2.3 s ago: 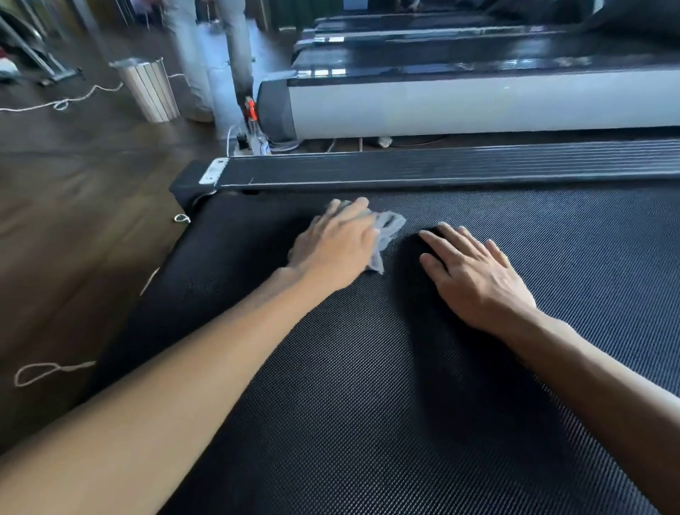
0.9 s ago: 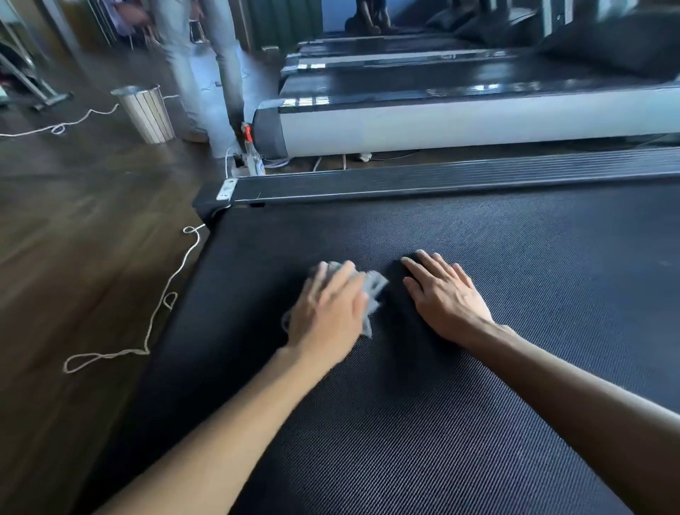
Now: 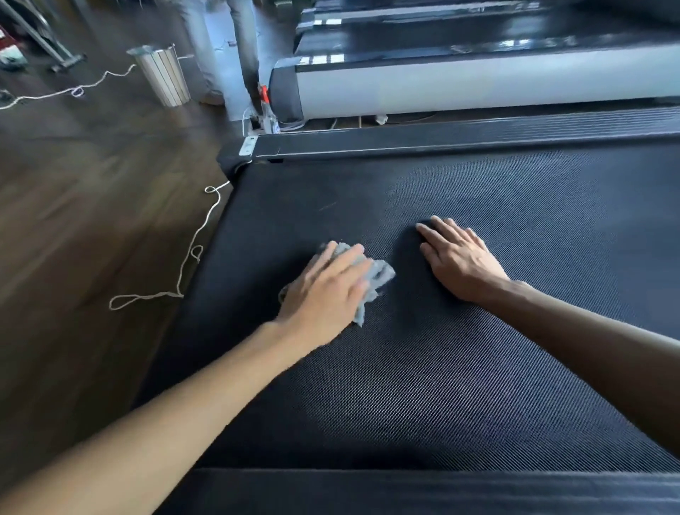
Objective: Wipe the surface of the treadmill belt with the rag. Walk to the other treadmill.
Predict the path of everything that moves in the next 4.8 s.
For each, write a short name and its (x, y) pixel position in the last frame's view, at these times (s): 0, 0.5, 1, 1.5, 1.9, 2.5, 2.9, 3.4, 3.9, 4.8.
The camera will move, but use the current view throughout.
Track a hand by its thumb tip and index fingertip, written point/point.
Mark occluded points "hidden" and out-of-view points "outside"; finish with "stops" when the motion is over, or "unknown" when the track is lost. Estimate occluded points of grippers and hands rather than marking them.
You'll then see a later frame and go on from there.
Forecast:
gray cleaning rag: (345, 281) (323, 263) (355, 288) (350, 276) (355, 276) (353, 276) (356, 274) (320, 238) outside hidden
left hand: (358, 282)/(359, 268) (342, 259)/(339, 257) (301, 258)/(296, 237) (280, 270)/(281, 244) (281, 272)/(281, 244) (282, 274)/(280, 249) (280, 274)/(279, 248) (243, 259)/(245, 236) outside unknown
right hand: (423, 245)/(419, 222) (423, 251)/(419, 229) (322, 264)/(344, 246) (321, 287)/(313, 240) (316, 279)/(321, 238) (315, 285)/(321, 243) (330, 276)/(329, 248) (296, 227)/(297, 200) outside unknown

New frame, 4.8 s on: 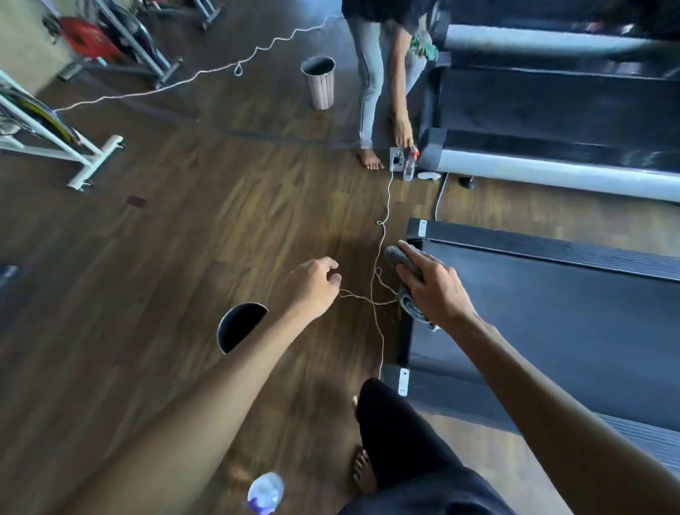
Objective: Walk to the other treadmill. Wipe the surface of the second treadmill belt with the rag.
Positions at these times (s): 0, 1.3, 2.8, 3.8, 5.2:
gray cleaning rag: (410, 285) (428, 70) outside outside outside
left hand: (335, 274)/(336, 264) (407, 47)/(413, 52) outside (662, 1)/(659, 4) (669, 126)/(668, 119)
right hand: (402, 265)/(401, 238) (433, 54)/(445, 53) outside outside outside

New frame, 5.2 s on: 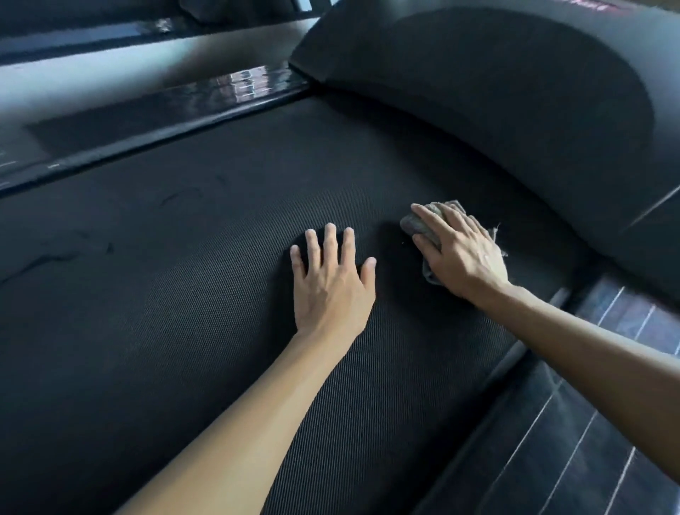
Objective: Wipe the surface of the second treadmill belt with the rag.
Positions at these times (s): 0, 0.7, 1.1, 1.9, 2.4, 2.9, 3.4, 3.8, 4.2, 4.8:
gray cleaning rag: (448, 238) (450, 243) (489, 211) (416, 218) (395, 176) (368, 165) (423, 201) (413, 164) (392, 184) (373, 166)
left hand: (371, 260)/(347, 227) (378, 252)/(358, 224) (389, 243)/(366, 216) (347, 227)/(332, 200) (316, 205)/(300, 184) (316, 206)/(301, 183) (310, 212)/(297, 193) (311, 213)/(298, 194) (273, 184)/(255, 166) (249, 171)/(232, 154)
right hand: (418, 235)/(421, 202) (419, 252)/(400, 226) (465, 202)/(454, 181) (386, 224)/(368, 200) (368, 175)/(359, 152) (345, 162)/(335, 140) (386, 220)/(375, 184) (382, 163)/(380, 138) (369, 191)/(352, 171) (349, 170)/(333, 154)

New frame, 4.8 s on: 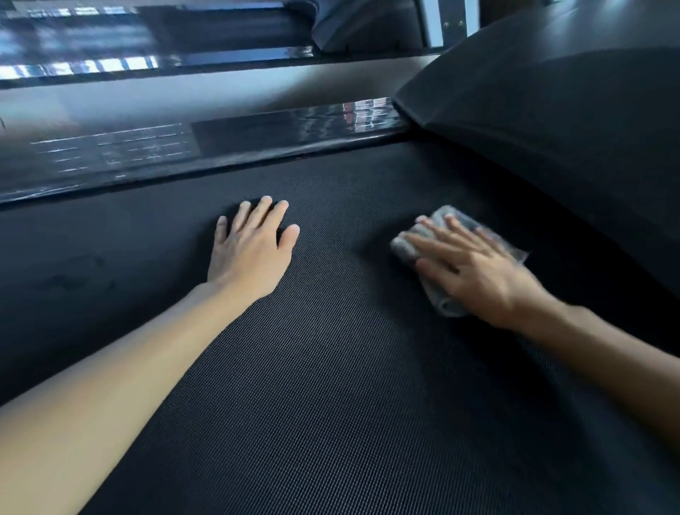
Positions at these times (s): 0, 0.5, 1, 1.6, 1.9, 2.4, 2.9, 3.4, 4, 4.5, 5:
gray cleaning rag: (453, 258) (374, 211) (334, 182) (309, 199) (376, 189) (316, 231) (266, 253) (236, 241) (241, 264) (358, 249) (376, 308)
left hand: (292, 225)/(282, 199) (274, 223)/(260, 198) (276, 225)/(261, 198) (266, 226)/(261, 203) (171, 236)/(153, 214) (159, 243)/(144, 214) (161, 243)/(144, 214) (161, 243)/(144, 216) (162, 292)/(152, 260) (138, 362)/(128, 311) (101, 408)/(93, 349)
right hand: (416, 256)/(401, 227) (340, 209)/(330, 191) (299, 182)/(294, 175) (265, 204)/(263, 191) (337, 183)/(337, 166) (280, 237)/(269, 217) (225, 269)/(220, 238) (192, 252)/(182, 225) (189, 275)/(179, 245) (303, 242)/(307, 219) (319, 302)/(318, 269)

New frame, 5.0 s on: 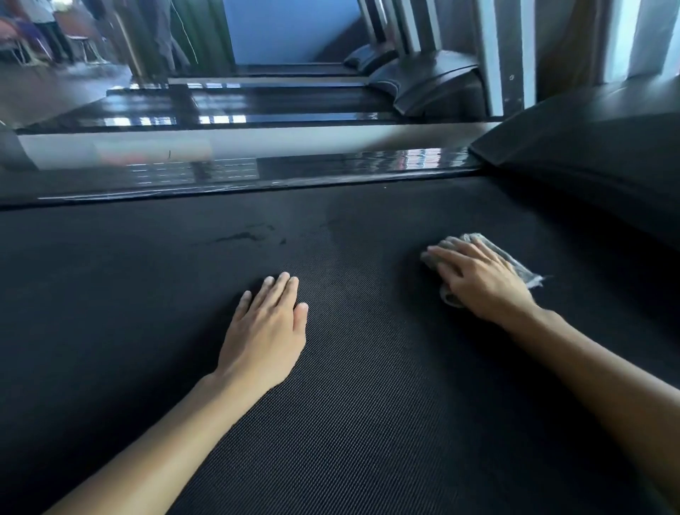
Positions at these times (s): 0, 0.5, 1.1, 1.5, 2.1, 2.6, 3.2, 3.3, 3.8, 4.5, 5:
gray cleaning rag: (476, 270) (454, 328) (511, 363) (436, 465) (372, 503) (292, 377) (274, 357) (235, 470) (283, 326) (298, 294) (355, 237)
left hand: (299, 299)/(290, 268) (295, 310)/(285, 279) (291, 321)/(284, 289) (292, 320)/(283, 289) (242, 331)/(237, 298) (210, 342)/(215, 308) (191, 319)/(192, 291) (190, 320)/(192, 291) (178, 334)/(183, 301) (187, 309)/(191, 281) (203, 267)/(204, 247)
right hand: (435, 260)/(428, 245) (418, 334)/(393, 306) (471, 373)/(437, 345) (411, 508)/(365, 461) outside/(291, 506) (238, 409)/(232, 367) (219, 395)/(206, 360) outside/(160, 473) (232, 352)/(226, 319) (255, 311)/(252, 285) (316, 233)/(317, 219)

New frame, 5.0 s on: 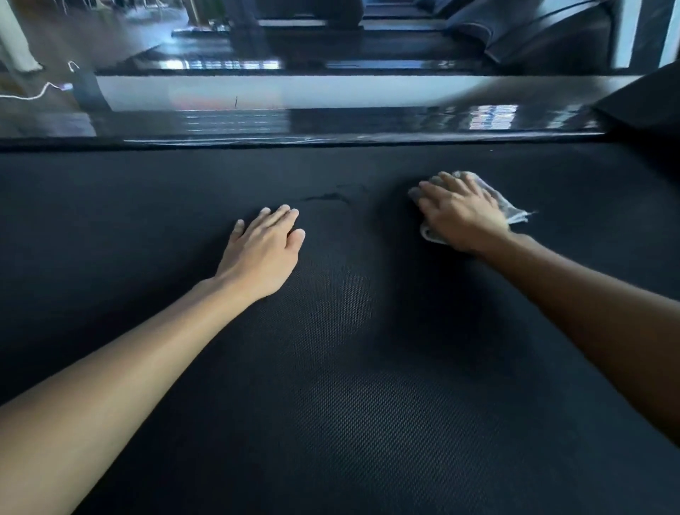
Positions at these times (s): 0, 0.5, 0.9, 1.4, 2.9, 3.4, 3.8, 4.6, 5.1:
gray cleaning rag: (463, 207) (451, 202) (389, 223) (358, 194) (405, 172) (422, 173) (378, 211) (365, 222) (356, 167)
left hand: (297, 227)/(294, 205) (288, 202)/(272, 183) stops
right hand: (418, 198)/(417, 182) (416, 200)/(406, 182) (360, 231)/(341, 211) (320, 194)/(316, 178) (364, 167)/(362, 158) (382, 167)/(377, 159) (344, 214)/(328, 201) (331, 225)/(313, 213) (322, 167)/(319, 153)

